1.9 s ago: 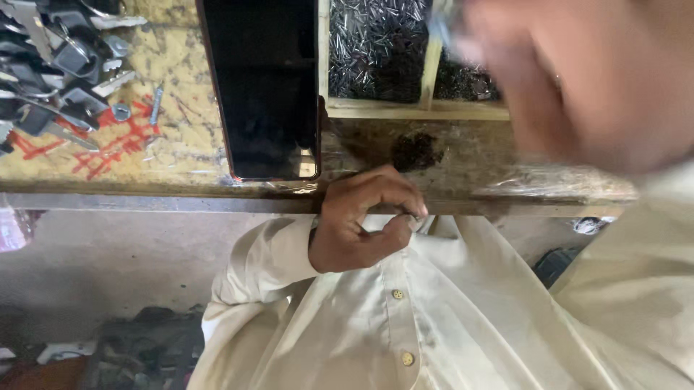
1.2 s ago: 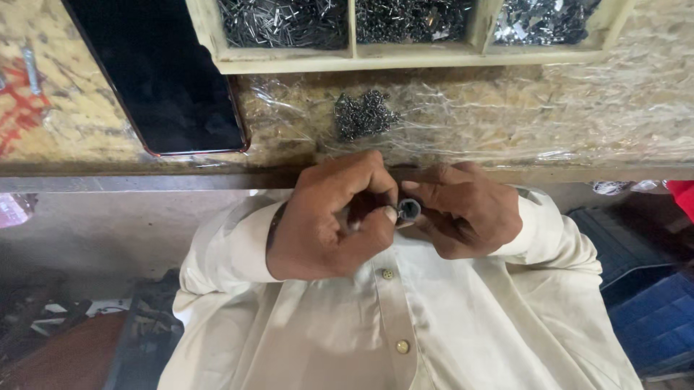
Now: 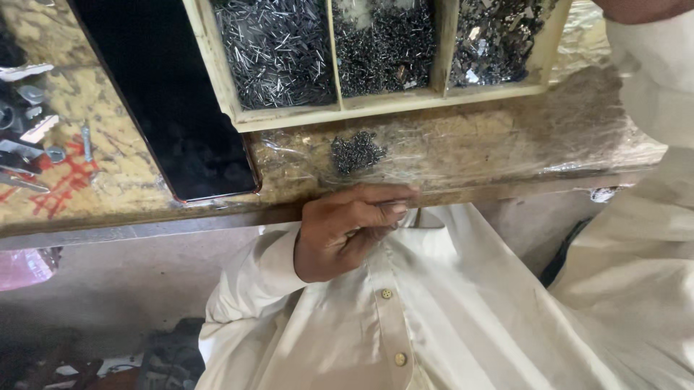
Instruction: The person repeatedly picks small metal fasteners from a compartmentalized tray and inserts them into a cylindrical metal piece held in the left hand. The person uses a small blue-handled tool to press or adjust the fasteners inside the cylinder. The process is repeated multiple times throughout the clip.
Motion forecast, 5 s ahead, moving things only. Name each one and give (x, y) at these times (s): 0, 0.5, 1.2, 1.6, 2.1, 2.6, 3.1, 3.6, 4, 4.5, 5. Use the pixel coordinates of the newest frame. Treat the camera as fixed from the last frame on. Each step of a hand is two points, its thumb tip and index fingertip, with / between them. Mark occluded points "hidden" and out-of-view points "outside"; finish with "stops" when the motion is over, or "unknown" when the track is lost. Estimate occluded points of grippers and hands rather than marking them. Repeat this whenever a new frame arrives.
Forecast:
silver lock cylinder housing: hidden hidden (362, 207) (377, 229) (395, 256) (379, 247) (378, 245) (377, 245) (374, 227) (463, 166) (564, 96)
blue-capped lock core: hidden (504, 93) (408, 199) (388, 216) (412, 262) (393, 252) (392, 250) (392, 249) (386, 231) (376, 235) (583, 89)
black-headed keys on a ring: hidden hidden hidden hidden hidden (601, 52) (526, 106) (515, 123) (574, 180) (407, 233) (595, 79)
left hand: (394, 222)/(393, 214) (386, 224)/(392, 215) (371, 207)/(361, 207) (375, 214)/(373, 201) (401, 273)/(403, 247) (380, 255)/(386, 233) (383, 257)/(386, 234) (382, 255)/(385, 230) (381, 235)/(384, 214) (376, 230)/(379, 218) (394, 240)/(375, 187)

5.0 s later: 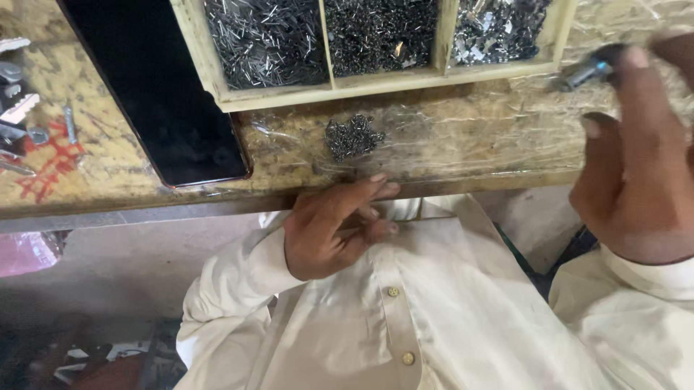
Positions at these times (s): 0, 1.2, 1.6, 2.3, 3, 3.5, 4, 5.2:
silver lock cylinder housing: (578, 77) (635, 74) stops
blue-capped lock core: (600, 67) (638, 56) stops
black-headed keys on a ring: (613, 56) (625, 45) stops
small metal lock insert: hidden (404, 248) (359, 227) (390, 214) (361, 225) (359, 218) (346, 224) (394, 216)
left hand: (393, 230)/(374, 174) (391, 256)/(392, 242) (360, 226)/(356, 216) (383, 223)/(381, 211) (370, 223)/(370, 211) (353, 221)/(350, 209) (348, 229)/(349, 219) (385, 226)/(386, 218)
right hand: (554, 145)/(557, 136) (433, 225)/(428, 213) (396, 183)/(402, 180) (405, 223)/(415, 208) (394, 203)/(412, 169) (420, 211)/(404, 182) (411, 190)/(414, 178) (410, 216)/(422, 206)

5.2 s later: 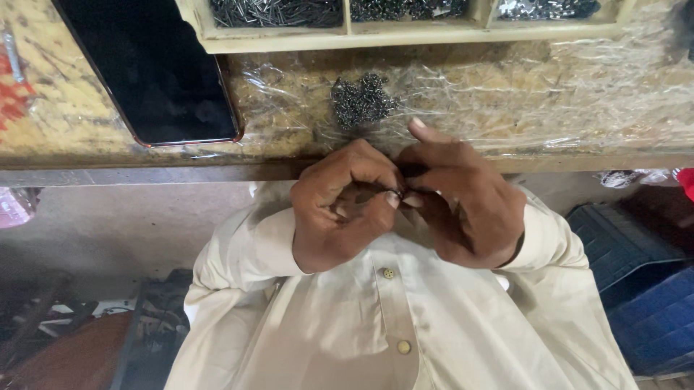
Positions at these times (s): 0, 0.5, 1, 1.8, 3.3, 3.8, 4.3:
silver lock cylinder housing: hidden hidden hidden (417, 198) hidden hidden (371, 171)
small metal lock insert: (398, 194) (374, 181) (383, 183) (385, 201) hidden hidden hidden
left hand: (388, 204)/(390, 196) (367, 187)/(371, 178) (374, 188)/(379, 176) (373, 201)/(380, 196) (394, 212)/(397, 201) (390, 203)/(398, 195) (374, 178)/(366, 172)

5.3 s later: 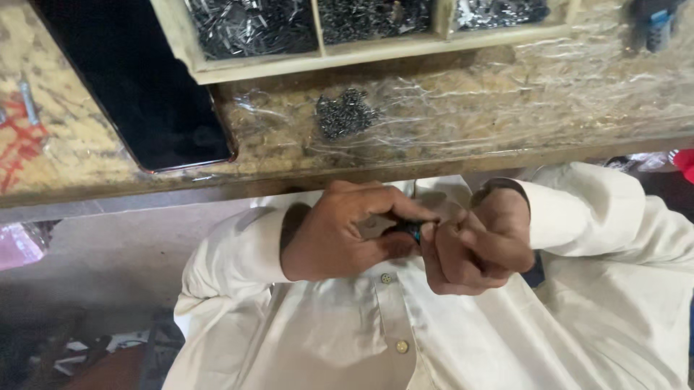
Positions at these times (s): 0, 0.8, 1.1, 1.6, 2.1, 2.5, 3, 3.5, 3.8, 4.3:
silver lock cylinder housing: (655, 38) (450, 105) (380, 128) (425, 128) hidden hidden hidden hidden hidden hidden
blue-capped lock core: (659, 18) (459, 102) (391, 131) (426, 143) hidden hidden hidden hidden hidden hidden
black-headed keys on a ring: (647, 9) (524, 120) (413, 158) (416, 183) hidden hidden hidden hidden hidden hidden
silver lock cylinder housing: (399, 229) (371, 185) (364, 187) hidden hidden hidden hidden hidden hidden hidden
blue-capped lock core: (415, 233) (383, 186) (375, 187) (378, 189) hidden hidden hidden hidden hidden hidden
left hand: (406, 253)/(413, 220) (380, 189)/(379, 169) (371, 187)/(363, 166) (388, 208)/(365, 155) (372, 219)/(331, 139) (377, 210)/(347, 152) (392, 215)/(381, 178) (347, 213)/(356, 207) (363, 232)/(360, 223) (359, 238)/(354, 224)
right hand: (402, 238)/(408, 230) (547, 142)/(549, 125) (425, 206)/(442, 174) (413, 197)/(405, 167) outside (541, 14)/outside (549, 71)/(559, 59) (414, 196)/(416, 159) (429, 148)/(391, 118) (460, 130)/(465, 122)

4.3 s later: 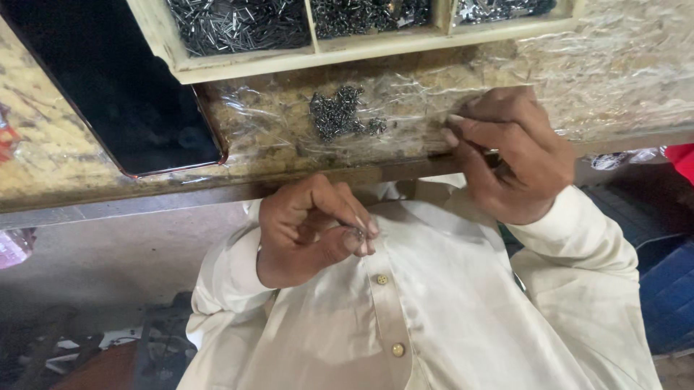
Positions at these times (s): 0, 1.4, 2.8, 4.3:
small metal lock insert: (360, 234) (392, 196) (333, 189) (394, 194)
left hand: (356, 238)/(350, 224) (382, 202)/(379, 193) (350, 193)/(350, 183) (389, 195)/(388, 192)
right hand: (458, 125)/(463, 118) (413, 189)/(417, 182) (411, 140)/(381, 151) (408, 204)/(426, 197)

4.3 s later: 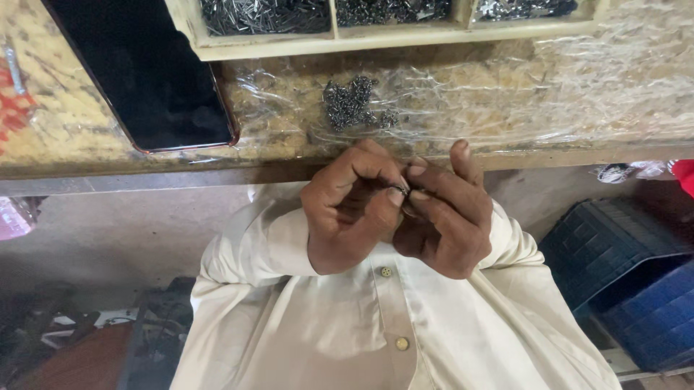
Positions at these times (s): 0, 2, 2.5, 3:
silver lock cylinder housing: hidden hidden outside (411, 182)
small metal lock insert: (401, 190) (385, 164) (382, 175) (383, 206)
left hand: (396, 191)/(396, 187) (379, 167)/(380, 160) (377, 179)/(379, 170) (379, 204)/(384, 204)

